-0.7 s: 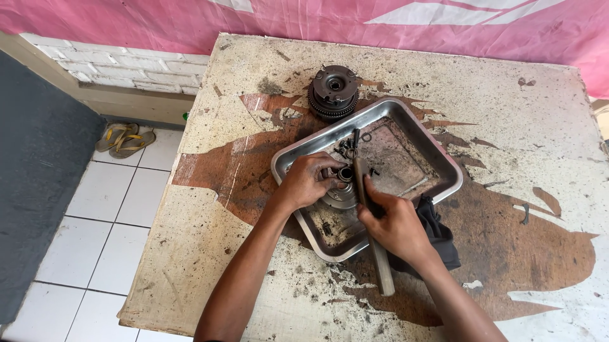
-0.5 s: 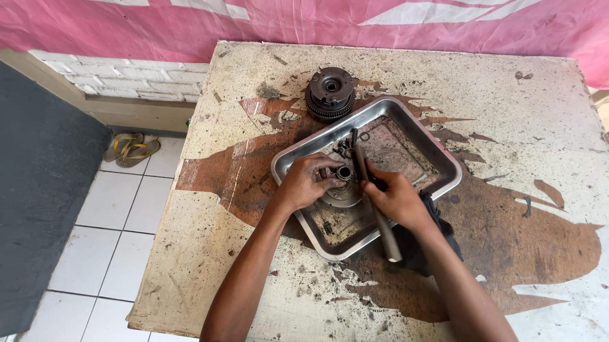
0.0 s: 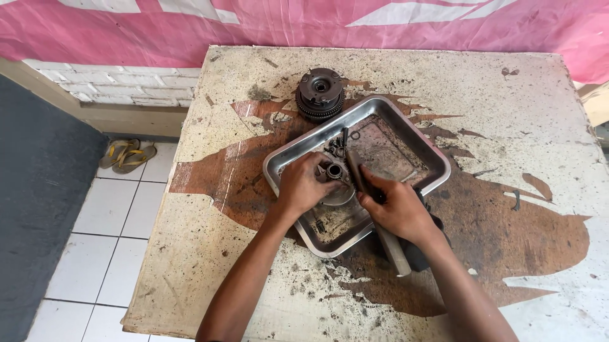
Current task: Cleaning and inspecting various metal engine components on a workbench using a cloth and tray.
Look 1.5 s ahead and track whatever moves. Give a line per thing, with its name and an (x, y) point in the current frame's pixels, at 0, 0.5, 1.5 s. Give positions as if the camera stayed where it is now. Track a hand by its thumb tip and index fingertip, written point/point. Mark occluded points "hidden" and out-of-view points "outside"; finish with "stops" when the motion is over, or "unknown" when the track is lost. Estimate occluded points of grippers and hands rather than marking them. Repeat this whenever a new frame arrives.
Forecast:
long grey metal rod: (377, 214) (365, 217) (357, 210)
right hand: (360, 202)/(360, 176) (353, 203)/(358, 175) (348, 193)/(354, 167)

